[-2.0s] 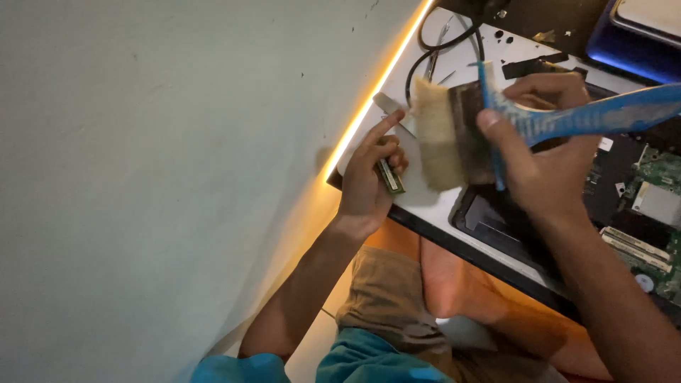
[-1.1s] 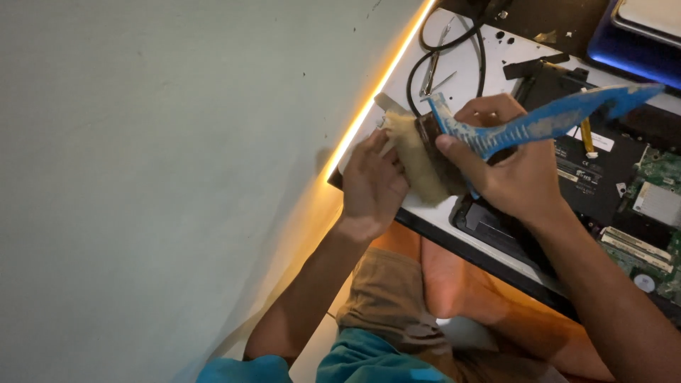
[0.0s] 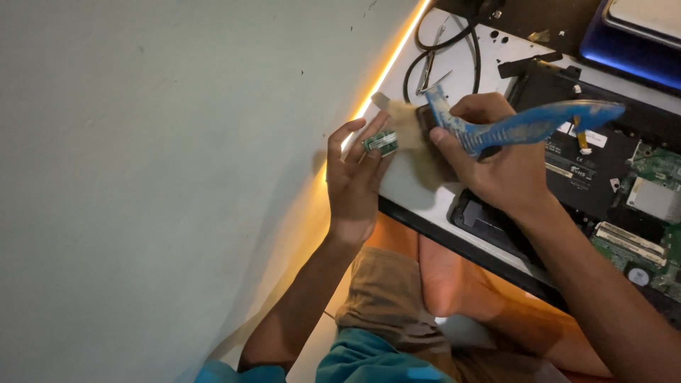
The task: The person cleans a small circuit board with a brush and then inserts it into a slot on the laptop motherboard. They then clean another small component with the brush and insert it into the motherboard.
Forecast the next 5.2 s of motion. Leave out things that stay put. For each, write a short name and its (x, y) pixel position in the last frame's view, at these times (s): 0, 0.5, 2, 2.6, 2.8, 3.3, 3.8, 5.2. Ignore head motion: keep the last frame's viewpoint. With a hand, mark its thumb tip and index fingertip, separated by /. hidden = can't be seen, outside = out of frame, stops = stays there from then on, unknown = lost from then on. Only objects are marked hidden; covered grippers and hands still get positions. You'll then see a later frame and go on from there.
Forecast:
blue-handled paintbrush: (460, 136) (424, 171) outside outside outside stops
green RAM stick with white label: (380, 143) (405, 133) outside outside outside outside outside outside
left hand: (378, 146)/(365, 127) (367, 137)/(377, 114) outside outside outside outside outside (676, 229)/outside
right hand: (436, 134)/(455, 115) (413, 178)/(405, 161) outside outside outside outside outside outside

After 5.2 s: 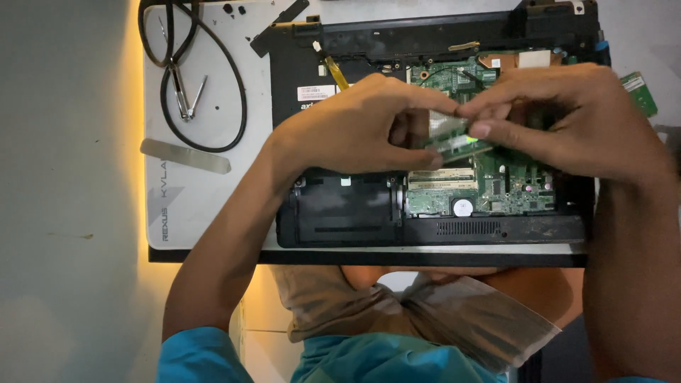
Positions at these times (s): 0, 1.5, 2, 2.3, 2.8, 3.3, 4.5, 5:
green RAM stick with white label: (460, 145) (453, 140) (437, 164) (438, 168) stops
left hand: (441, 164)/(466, 132) (435, 147)/(401, 145) (419, 171)/(413, 159) (422, 170)/(405, 170) (420, 165)/(405, 169) (421, 168)/(411, 170) (420, 160)/(425, 151) outside/(343, 45)
right hand: (481, 136)/(464, 111) (480, 147)/(465, 134) (466, 166)/(446, 164) (464, 169)/(443, 164) (459, 172)/(445, 171) (466, 171)/(451, 166) (488, 134)/(469, 130) outside/(662, 41)

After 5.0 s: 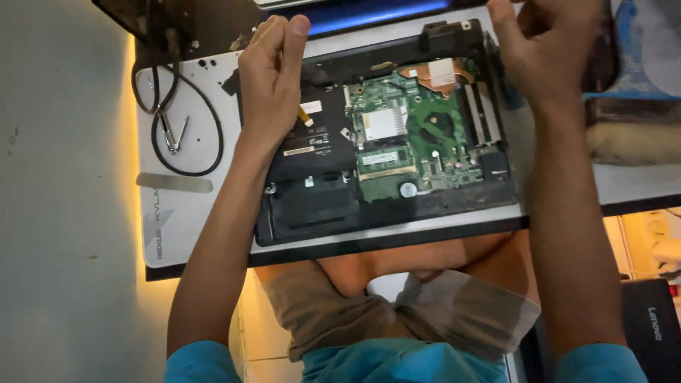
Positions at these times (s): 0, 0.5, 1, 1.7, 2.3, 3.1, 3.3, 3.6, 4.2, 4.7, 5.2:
blue-handled paintbrush: (641, 94) (641, 94) (641, 94) (641, 94) (641, 94) (346, 148) (281, 160) (189, 177) (206, 165) (196, 177) (190, 166)
small green wireless card: (534, 85) (534, 85) (534, 85) (534, 85) (542, 86) (323, 171) (250, 186) (231, 188) (195, 193) stops
left hand: (299, 28)/(283, 69) (292, 43)/(299, 79) (257, 42)/(253, 77) (352, 110)/(342, 109) (364, 109)/(355, 116) (315, 184)/(305, 174) (245, 197)/(231, 173) (209, 208)/(205, 194) (191, 206)/(190, 192) (191, 205)/(193, 200) (196, 202)/(195, 194)
right hand: outside/(531, 39) (453, 29)/(453, 43) (475, 29)/(457, 18) (582, 81)/(581, 74) (563, 87)/(548, 72) unknown

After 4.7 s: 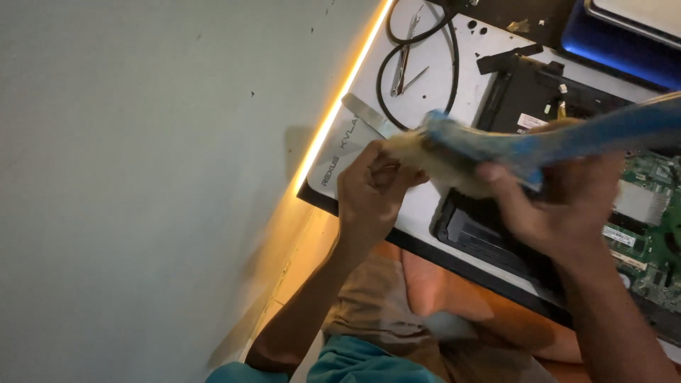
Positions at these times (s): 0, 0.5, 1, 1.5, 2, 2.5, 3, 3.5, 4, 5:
blue-handled paintbrush: (490, 149) (497, 135) (493, 133) (485, 132) (479, 141) (476, 148) (490, 141) (490, 154) (520, 135) (480, 150)
small green wireless card: (417, 150) (417, 150) (418, 153) (414, 158) (416, 166) (413, 169) (415, 160) (410, 165) (375, 162) (393, 165)
left hand: (416, 161)/(411, 155) (417, 160)/(413, 150) (415, 161)/(413, 152) (414, 161)/(409, 152) (416, 164)/(411, 154) (413, 163)/(408, 151) (414, 161)/(406, 144) (411, 159)/(404, 144) (365, 150)/(386, 150) (375, 161)/(394, 140)
right hand: (492, 161)/(547, 128) (485, 150)/(514, 138) (483, 149)/(530, 121) (480, 151)/(519, 126) (474, 157)/(512, 131) (470, 164)/(505, 135) (480, 153)/(520, 139) (489, 157)/(517, 147) (507, 145)/(573, 118) (459, 166)/(501, 145)

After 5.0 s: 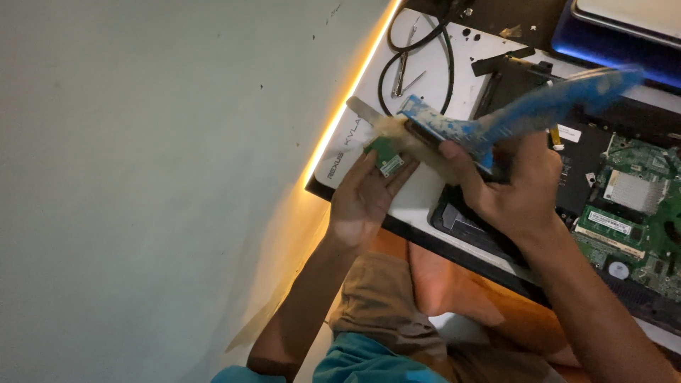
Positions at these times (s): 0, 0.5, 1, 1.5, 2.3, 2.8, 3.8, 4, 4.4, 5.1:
blue-handled paintbrush: (455, 133) (446, 155) (455, 148) (470, 150) (446, 143) (449, 149) (528, 138) outside outside outside
small green wireless card: (386, 155) (365, 141) (374, 144) (373, 146) (373, 149) (384, 145) (410, 138) (495, 155) outside outside
left hand: (371, 152)/(388, 134) (364, 145)/(381, 117) (376, 150)/(390, 121) (386, 168)/(396, 145) (370, 152)/(378, 157) (379, 149)/(387, 155) (402, 142)/(413, 144) (498, 165)/(502, 158) outside outside
right hand: (445, 153)/(483, 134) (445, 163)/(473, 137) (449, 160)/(476, 129) (463, 157)/(492, 132) (437, 147)/(467, 129) (451, 139)/(482, 118) (497, 114)/(534, 99) (620, 99)/(664, 73) outside outside

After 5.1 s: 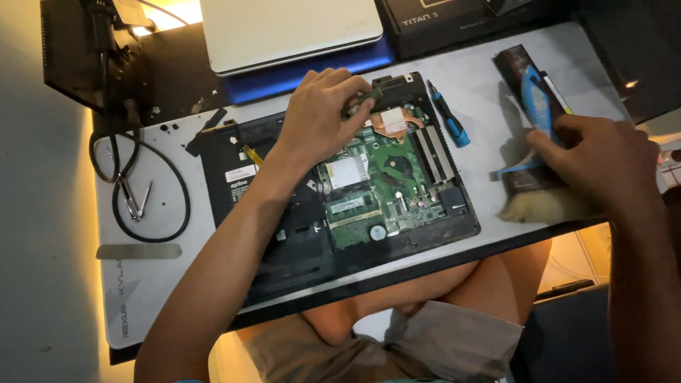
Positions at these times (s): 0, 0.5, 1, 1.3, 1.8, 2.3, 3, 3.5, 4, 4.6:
blue-handled paintbrush: (541, 157) (523, 148) (516, 158) (510, 164) stops
small green wireless card: (364, 100) (366, 89) (374, 87) (388, 96) (400, 91) (405, 82) (371, 129) (362, 113) (356, 109) (351, 138)
left hand: (373, 101)/(368, 96) (369, 93)/(367, 82) (373, 93)/(372, 84) (388, 104)/(387, 89) (359, 73)/(371, 64) (291, 51)/(329, 57) (354, 133)/(358, 118) (346, 125)/(350, 103) (345, 127)/(346, 127) (304, 109)/(302, 97)
right hand: (526, 134)/(552, 148) (510, 140)/(527, 133) (495, 145)/(519, 134) (432, 70)/(425, 59) (407, 88)/(411, 86) (424, 89)/(417, 82) (380, 137)/(372, 118) (371, 123)/(370, 102) (355, 137)/(358, 94) (366, 153)/(348, 123)

